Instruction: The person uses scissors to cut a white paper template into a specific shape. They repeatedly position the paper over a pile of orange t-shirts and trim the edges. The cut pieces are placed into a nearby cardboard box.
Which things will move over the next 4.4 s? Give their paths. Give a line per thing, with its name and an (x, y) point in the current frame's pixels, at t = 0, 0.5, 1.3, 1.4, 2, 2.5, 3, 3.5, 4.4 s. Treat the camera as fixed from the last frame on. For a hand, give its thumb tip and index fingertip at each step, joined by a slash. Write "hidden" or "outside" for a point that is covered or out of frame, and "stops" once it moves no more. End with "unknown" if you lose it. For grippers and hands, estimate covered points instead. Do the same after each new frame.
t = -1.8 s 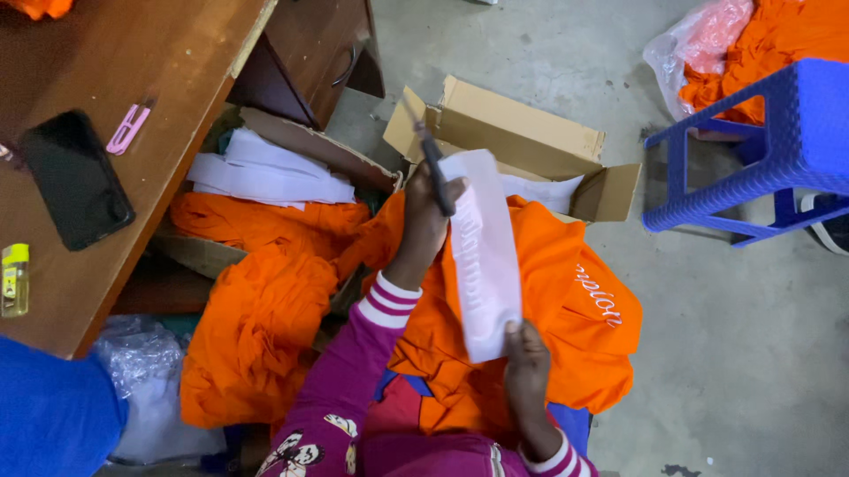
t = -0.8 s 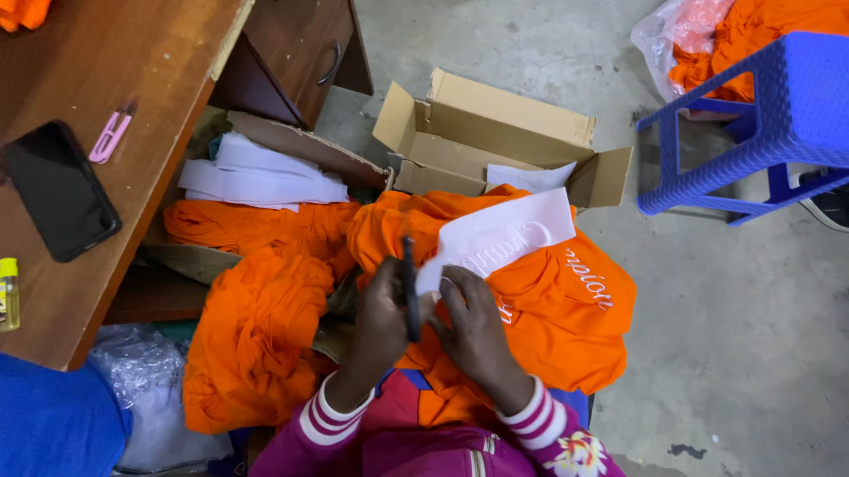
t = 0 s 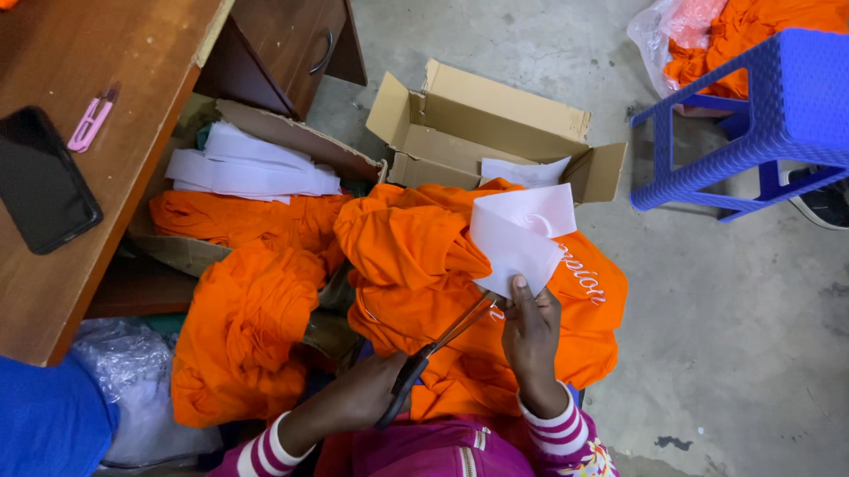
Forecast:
black-handled scissors: (427, 352) (436, 327) (418, 353) (416, 350) (432, 355) (438, 350) (451, 354) (450, 354) (453, 363)
white backing paper: (520, 236) (507, 251) (503, 290) (504, 294) (510, 318) (508, 336) (534, 323) (534, 332) (509, 348)
orange t-shirt: (414, 252) (409, 251) (430, 257) (430, 258) (439, 259) (442, 265) (440, 266) (438, 268) (423, 275)
left hand: (407, 399)/(402, 394) (414, 379)/(402, 373) (390, 405)/(384, 398) (378, 398)/(380, 388) (401, 401)/(399, 391) (413, 386)/(406, 380) (419, 396)/(414, 387) (423, 383)/(412, 368) (421, 403)/(409, 397)
right hand: (523, 284)/(511, 267) (490, 321)/(474, 329) (454, 360)/(488, 381) (463, 363)/(476, 366) (474, 362)/(496, 386) (479, 386)/(497, 361) (503, 363)/(519, 387) (495, 377)/(513, 371) (489, 377)/(489, 383)

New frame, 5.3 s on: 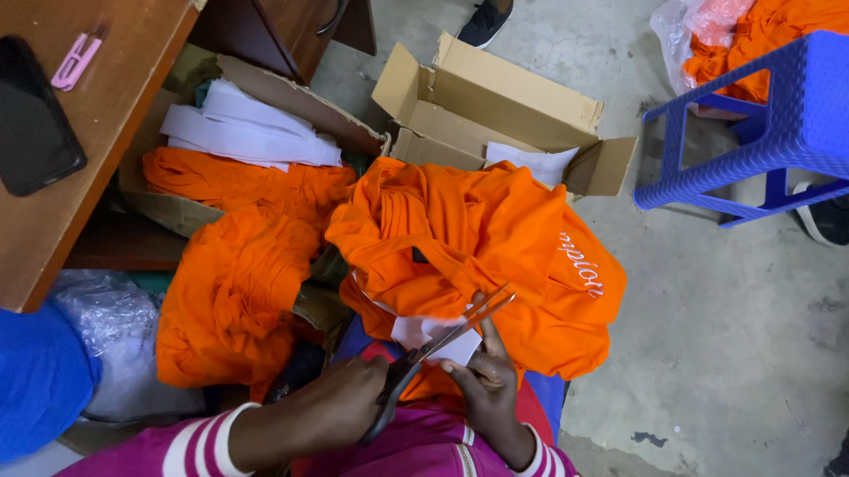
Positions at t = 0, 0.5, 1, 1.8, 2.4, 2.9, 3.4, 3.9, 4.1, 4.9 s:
black-handled scissors: (417, 356) (490, 243) (123, 292) (316, 225) (379, 248) (442, 232) (402, 214) (364, 216) (355, 228) (359, 210)
white backing paper: (444, 341) (464, 321) (512, 301) (537, 142) (543, 161) stops
orange t-shirt: (418, 252) (409, 226) (252, 253) (233, 296) stops
orange t-shirt: (568, 291) (568, 291) (568, 291) (568, 291) (562, 161) (636, 233) (527, 218) (444, 153) (403, 166) (420, 234)
left hand: (390, 406)/(379, 405) (477, 285)/(457, 266) (132, 327)/(107, 335) (308, 270)/(297, 260) (388, 295)/(383, 288) (468, 299)/(453, 285) (437, 272)/(426, 260) (412, 278)/(403, 257) (398, 286)/(394, 262) (409, 288)/(398, 268)
right hand: (445, 370)/(459, 385) (489, 340)/(482, 325) (594, 299)/(593, 299) (576, 141)/(577, 145) (591, 244)/(569, 247) (481, 368)/(479, 355) (510, 332)/(507, 328) (442, 317)/(458, 310) (417, 309)/(409, 273) (462, 246)/(464, 229)

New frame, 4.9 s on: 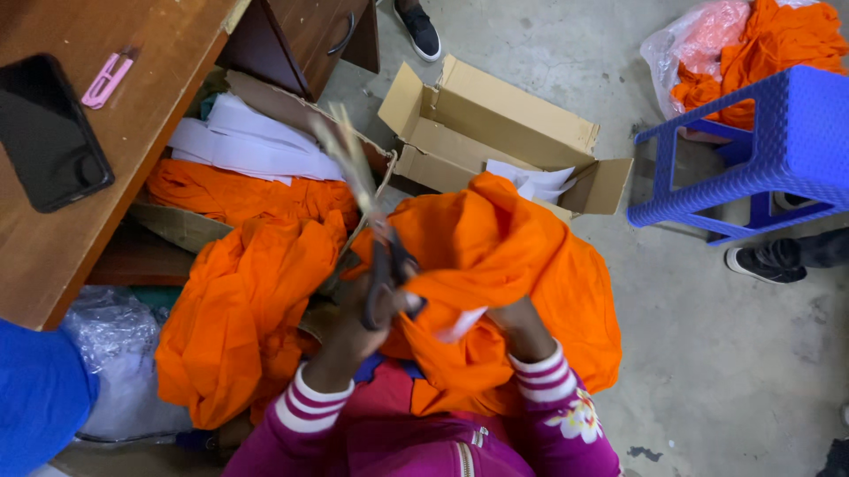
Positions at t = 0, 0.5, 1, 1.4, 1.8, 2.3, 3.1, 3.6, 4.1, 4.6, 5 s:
black-handled scissors: (377, 225) (388, 200) (480, 268) (398, 204) (308, 201) (286, 209) (300, 209) (394, 127) (547, 121) (405, 409) (436, 365)
orange t-shirt: (484, 258) (486, 295) (423, 265) (463, 220) (492, 227) (496, 228) (471, 303) (461, 300) (461, 269) (434, 262) (432, 264)
white backing paper: (462, 322) (541, 253) (583, 267) (509, 271) (453, 295) (455, 291) (497, 246) (520, 252) (534, 270) (529, 242) (537, 244)
left hand: (425, 303)/(413, 282) (417, 254)/(390, 237) (494, 313)/(481, 296) (445, 262)/(438, 251) (366, 266)/(354, 247) (337, 271)/(336, 262) (370, 231)/(357, 226) (446, 181)/(424, 171) (543, 173)/(517, 156) (373, 463)/(373, 459) (418, 432)/(407, 427)
right hand: (472, 261)/(474, 244) (605, 272)/(595, 278) (684, 271)/(660, 252) (584, 293)/(581, 272) (536, 378)/(542, 352) (620, 373)/(581, 348) (623, 292)/(602, 307) (569, 354)/(571, 316) (498, 354)/(494, 337) (502, 317)/(509, 299) (502, 335)/(511, 313)

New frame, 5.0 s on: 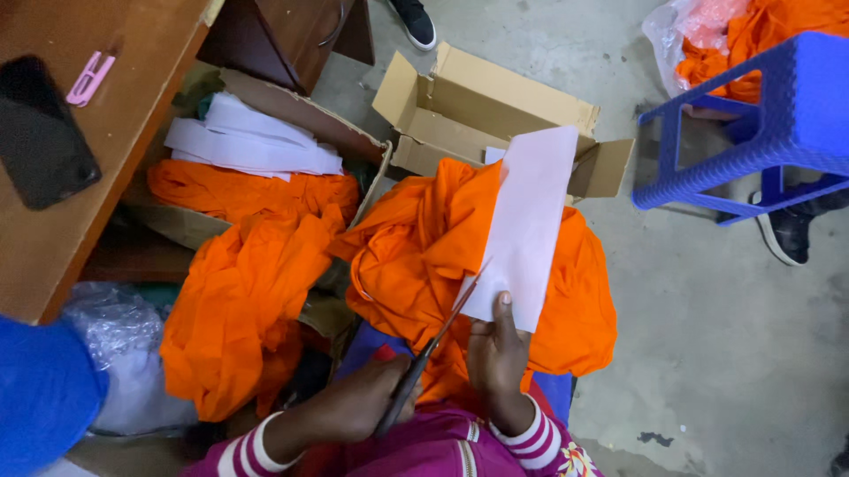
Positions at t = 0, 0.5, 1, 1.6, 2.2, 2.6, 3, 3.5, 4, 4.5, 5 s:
black-handled scissors: (427, 351) (414, 371) (440, 348) (449, 290) (451, 275) (446, 261) (445, 221) (408, 135) (368, 189) (247, 141) (380, 119)
orange t-shirt: (422, 252) (415, 251) (420, 250) (407, 250) (407, 248) (403, 247) (404, 236) (402, 282) (400, 278) (401, 248) (410, 247)
white backing paper: (527, 228) (521, 239) (524, 245) (506, 242) (511, 242) (498, 243) (491, 238) (440, 276) (469, 225) (458, 240) (473, 235)
wide white paper strip: hidden hidden hidden hidden hidden hidden hidden (490, 239) (404, 185) (296, 147) (261, 128)
left hand: (411, 418)/(399, 413) (397, 434)/(388, 425) (433, 412)/(426, 411) (448, 364)/(432, 362) (451, 345)/(461, 327) (451, 336)/(443, 335) (452, 289)/(431, 297) (447, 202)/(434, 212) (388, 196)/(386, 196) (281, 153)/(279, 154) (397, 156)/(396, 159)
right hand: (494, 321)/(502, 298) (487, 330)/(499, 307) (486, 350)/(488, 335) (477, 343)/(460, 348) (485, 347)/(487, 325) (480, 343)/(477, 326) (480, 346)/(483, 329) (479, 338)/(465, 313) (484, 337)/(462, 342) (455, 340)/(451, 347) (462, 334)/(489, 315)

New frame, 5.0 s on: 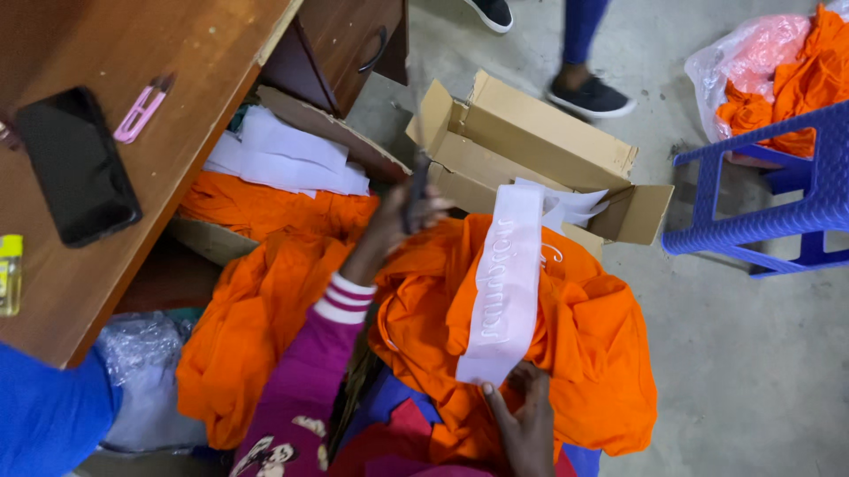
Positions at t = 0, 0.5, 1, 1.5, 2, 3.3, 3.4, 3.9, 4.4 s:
black-handled scissors: (421, 162) (448, 179) (557, 171) (422, 322) (387, 293) (445, 387) (436, 384) (440, 406) (434, 407)
orange t-shirt: (438, 291) (484, 317) (491, 333) (469, 300) (470, 297) (445, 325) (443, 321) (447, 326) (454, 324)
white backing paper: (505, 285) (568, 300) (560, 326) (519, 342) (510, 312) (546, 322) (546, 325) (538, 342) (534, 363)
left hand: (434, 201)/(433, 202) (482, 242)/(471, 229) (543, 242)/(539, 222) (469, 375)/(453, 362) (433, 346)/(417, 336) (425, 443)/(415, 433) (414, 436)/(401, 429) (399, 465)/(398, 452) (387, 460)/(391, 450)
right hand: (488, 393)/(517, 372) (604, 384)/(611, 388) (592, 401)/(602, 411) (603, 272)/(595, 286) (487, 368)/(503, 350) (510, 399)/(507, 405) (514, 409)/(514, 386) (488, 423)/(489, 436) (497, 427)/(502, 408)

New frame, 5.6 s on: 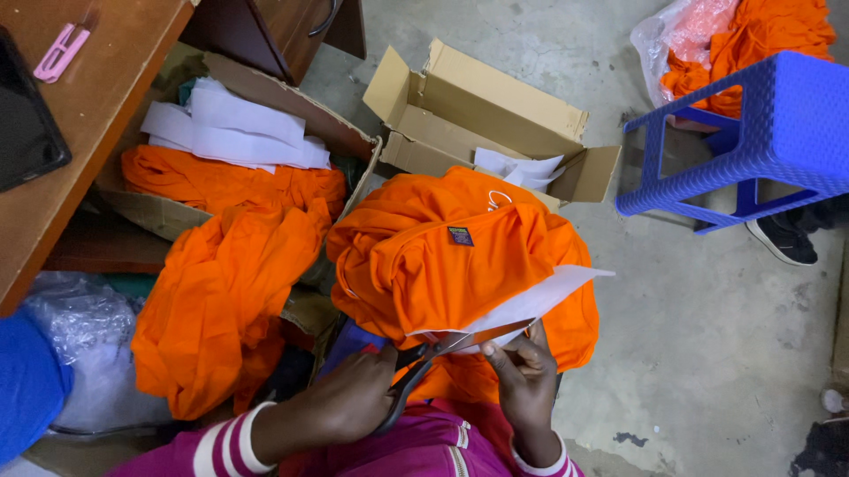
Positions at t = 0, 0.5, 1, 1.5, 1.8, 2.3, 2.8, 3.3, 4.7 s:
black-handled scissors: (430, 351) (446, 348) (437, 341) (438, 352) (437, 350) (439, 357) (426, 346) (505, 265) (286, 104)
orange t-shirt: (438, 265) (443, 270) (445, 273) (444, 278) (442, 279) (432, 281) (430, 273) (420, 240) (285, 199)
white backing paper: (517, 310) (516, 320) (524, 335) (522, 343) (524, 346) (488, 357) (462, 350) (497, 317) (479, 318)
left hand: (404, 399)/(394, 383) (423, 393)/(423, 377) (413, 376)/(402, 361) (406, 385)/(405, 364) (395, 390)/(400, 362) (399, 411)/(392, 399) (391, 388)/(396, 389) (482, 277)/(471, 262) (256, 153)/(243, 124)
right hand: (487, 350)/(486, 351) (472, 370)/(472, 371) (505, 362)/(515, 352) (486, 374)/(491, 377) (501, 371)/(496, 361) (455, 371)/(476, 343) (452, 366)/(486, 329) (493, 334)/(500, 315) (535, 304)/(520, 283)

